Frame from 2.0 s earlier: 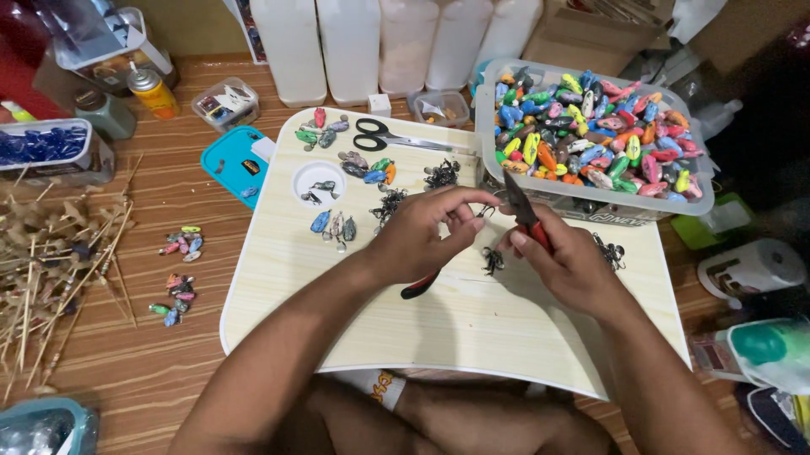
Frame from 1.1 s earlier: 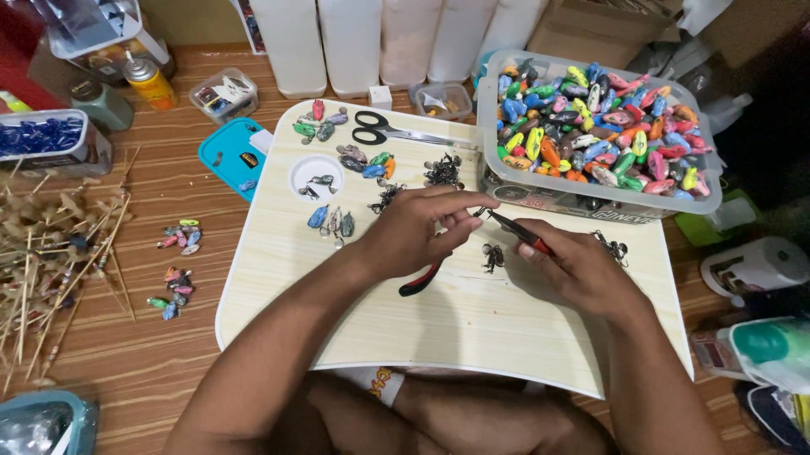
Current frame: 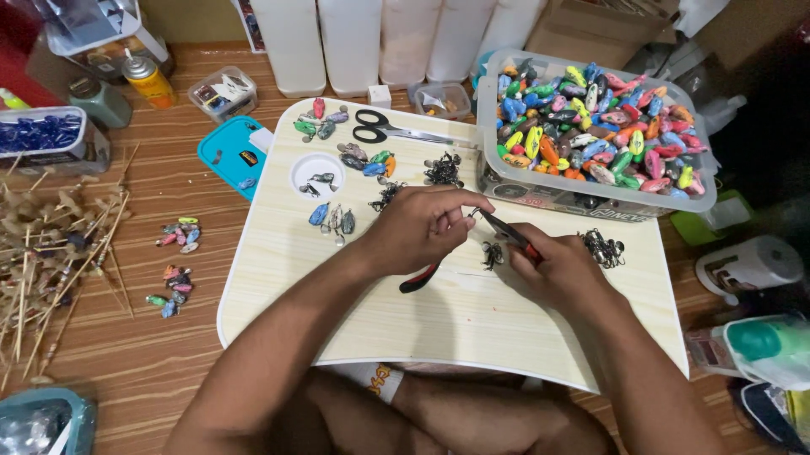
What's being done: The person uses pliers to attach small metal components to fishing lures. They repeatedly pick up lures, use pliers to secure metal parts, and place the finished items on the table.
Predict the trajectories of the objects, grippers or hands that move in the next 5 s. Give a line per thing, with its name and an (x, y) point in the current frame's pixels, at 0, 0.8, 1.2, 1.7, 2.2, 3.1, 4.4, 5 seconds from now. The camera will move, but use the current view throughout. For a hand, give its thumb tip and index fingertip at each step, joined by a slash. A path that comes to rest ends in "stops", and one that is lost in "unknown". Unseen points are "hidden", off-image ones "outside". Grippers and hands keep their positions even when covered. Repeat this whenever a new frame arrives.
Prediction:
red-handled needle-nose pliers: (520, 243) (553, 223) (617, 233) (638, 243) (559, 215) (544, 232) (555, 218) (542, 227)
black fishing hook with spinner blade: (473, 212) (506, 238) (572, 242) (589, 258) hidden hidden hidden hidden
black fishing hook with spinner blade: hidden hidden hidden hidden hidden (506, 247) (513, 229) (501, 214)
left hand: (467, 224)/(490, 205) (492, 250)/(489, 226) (496, 255)/(508, 237) (492, 247)/(497, 241) (494, 245)/(499, 235) (502, 243)/(506, 237) (504, 243)/(503, 218) (495, 227)/(494, 214)
right hand: (512, 256)/(500, 242) (523, 242)/(516, 231) (586, 244)/(590, 245) (613, 252)/(618, 248) (548, 234)/(550, 222) (522, 257)/(528, 256) (522, 237)/(523, 234) (502, 237)/(509, 229)

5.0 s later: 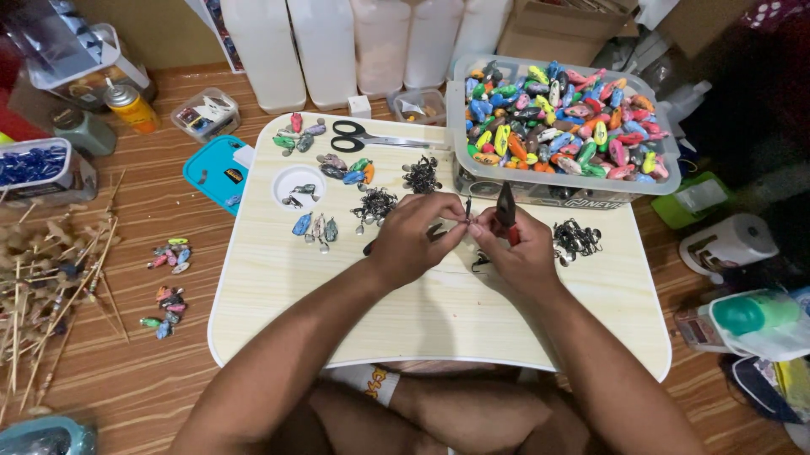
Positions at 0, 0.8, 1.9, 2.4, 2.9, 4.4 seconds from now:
red-handled needle-nose pliers: (509, 220) (526, 222) (517, 237) (482, 220) (452, 238) (457, 248)
black-and-red-handled pliers: (433, 233) (428, 241) (432, 222) (400, 189) (396, 185) (398, 180)
black fishing hook with spinner blade: (468, 211) (487, 210) (473, 222) (438, 188) (432, 186) (434, 180)
left hand: (464, 223)/(461, 211) (420, 272)/(408, 239) (431, 232)/(428, 235) (411, 194)/(395, 193) (406, 191)/(390, 191) (416, 183)/(397, 185)
right hand: (472, 233)/(478, 225) (495, 211)/(498, 216) (485, 228)/(488, 234) (468, 234)/(460, 206) (453, 256)/(449, 196) (458, 261)/(457, 198)

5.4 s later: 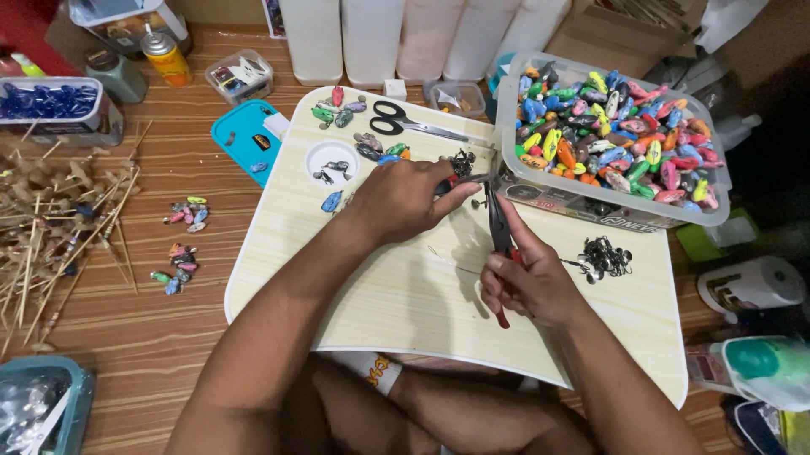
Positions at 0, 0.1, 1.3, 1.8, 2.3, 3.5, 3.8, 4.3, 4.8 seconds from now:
red-handled needle-nose pliers: (502, 245) (504, 244) (529, 234) (526, 236) (527, 239) (543, 233) (563, 211) (588, 197) (583, 204)
black-and-red-handled pliers: (449, 183) (449, 184) (449, 196) (449, 200) (451, 203) (464, 198) (467, 192) (474, 232) (471, 238)
black fishing hook with spinner blade: (485, 193) (486, 195) (481, 211) (481, 216) (483, 218) (501, 207) (518, 195) (526, 211) (524, 218)
left hand: (471, 189)/(445, 187) (473, 190)/(446, 189) (467, 204)/(441, 202) (469, 209)/(443, 207) (472, 210)/(446, 210) (488, 199)/(455, 219) (487, 192)/(459, 215) (476, 245)/(464, 224) (471, 257)/(465, 222)
right hand: (494, 259)/(500, 196) (492, 260)/(499, 194) (536, 252)/(517, 225) (529, 251)/(515, 227) (530, 253)/(513, 228) (508, 225)/(508, 218) (527, 204)/(529, 196) (555, 204)/(550, 202) (548, 208)/(543, 209)

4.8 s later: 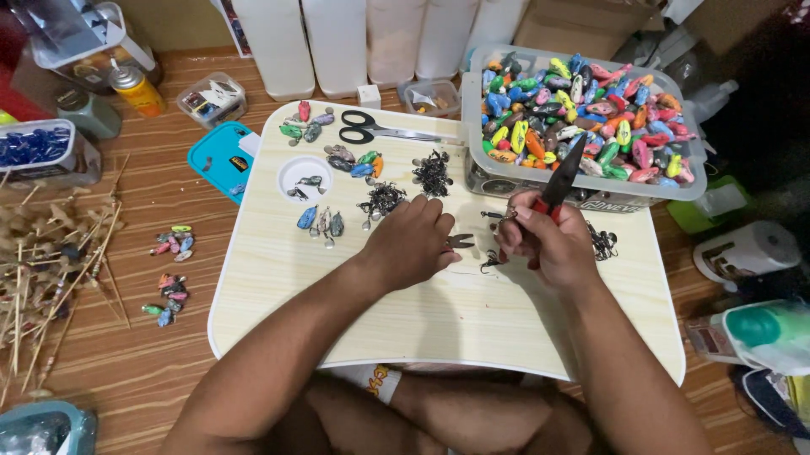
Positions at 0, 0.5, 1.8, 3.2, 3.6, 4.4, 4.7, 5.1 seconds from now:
red-handled needle-nose pliers: (553, 196) (534, 204) (510, 231) (495, 233) (522, 221) (617, 222) (607, 225) (594, 205)
black-and-red-handled pliers: (448, 241) (426, 261) stops
black fishing hook with spinner blade: (496, 216) (489, 231) (459, 206) (451, 203) (478, 239) (573, 248) (569, 250) hidden
black fishing hook with spinner blade: (490, 262) (490, 262) (490, 262) (490, 262) (490, 262) (490, 262) (499, 263) (495, 224)
left hand: (453, 260)/(443, 225) (472, 236)/(474, 236) (453, 215)/(472, 193) (441, 215)/(461, 190) (467, 248)/(471, 225) (471, 255)/(471, 238) (493, 268)/(485, 257) (481, 233)/(476, 230)
right hand: (518, 204)/(515, 205) (504, 218)/(498, 222) (512, 249)/(497, 221) (490, 250)/(478, 229) (498, 242)/(496, 229) (596, 234)/(602, 228) (591, 240)/(598, 230) (568, 219)/(563, 213)

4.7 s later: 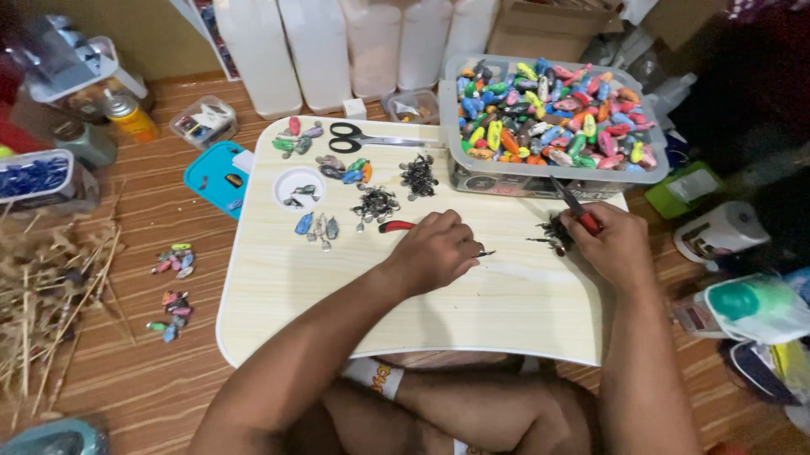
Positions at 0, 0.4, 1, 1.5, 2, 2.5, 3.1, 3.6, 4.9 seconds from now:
red-handled needle-nose pliers: (578, 211) (562, 192) (495, 219) (512, 217) (528, 217) (513, 229) (509, 228) (501, 208) (446, 228)
black-and-red-handled pliers: (402, 226) (402, 226) (402, 226) (436, 245) (438, 228) (437, 207) (430, 210) (421, 201) (398, 186)
black fishing hook with spinner blade: (483, 254) (479, 215) (461, 204) (471, 202) (488, 190) (476, 202) (469, 208) (457, 202) (430, 184)
left hand: (478, 258)/(470, 250) (464, 226)/(459, 224) (449, 213)/(447, 210) (437, 268)/(433, 222) (437, 249)/(431, 220) (425, 219)/(439, 211) (428, 221)/(430, 213) (424, 209)/(411, 206) (404, 190)/(385, 196)
right hand: (565, 226)/(571, 217) (541, 208)/(536, 203) (455, 216)/(464, 211) (479, 205)/(485, 207) (495, 199)/(499, 206) (482, 208)/(488, 218) (478, 212)/(483, 219) (468, 216)/(470, 213) (447, 237)/(444, 186)

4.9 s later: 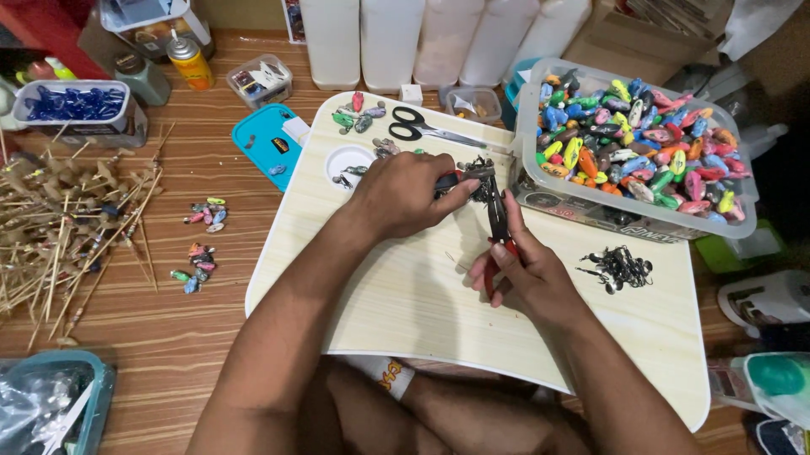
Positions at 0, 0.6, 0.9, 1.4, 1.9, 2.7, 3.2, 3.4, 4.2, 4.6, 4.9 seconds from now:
red-handled needle-nose pliers: (500, 236) (512, 238) (510, 240) (507, 249) (510, 250) (521, 249) (516, 253) (511, 255) stops
black fishing hook with spinner blade: (491, 186) (504, 184) (502, 185) (487, 172) (496, 187) (498, 187) (489, 176) (491, 179) (493, 184) (495, 182) (483, 164)
left hand: (470, 188)/(444, 189) (488, 186)/(460, 192) (486, 181)/(460, 194) (469, 173)/(442, 178) (479, 188)/(455, 193) (483, 189)/(456, 192) (473, 176)/(443, 186) (474, 178)/(443, 188) (479, 186)/(450, 189) (482, 182)/(454, 185) (468, 169)/(440, 177)
right hand: (499, 247)/(507, 192) (517, 242)/(517, 189) (517, 242)/(515, 188) (509, 255)/(510, 194) (513, 255)/(509, 195) (517, 269)/(513, 194) (512, 272)/(513, 197) (504, 279)/(511, 199) (499, 274)/(507, 199) (496, 264)/(508, 193) (499, 280)/(505, 196)

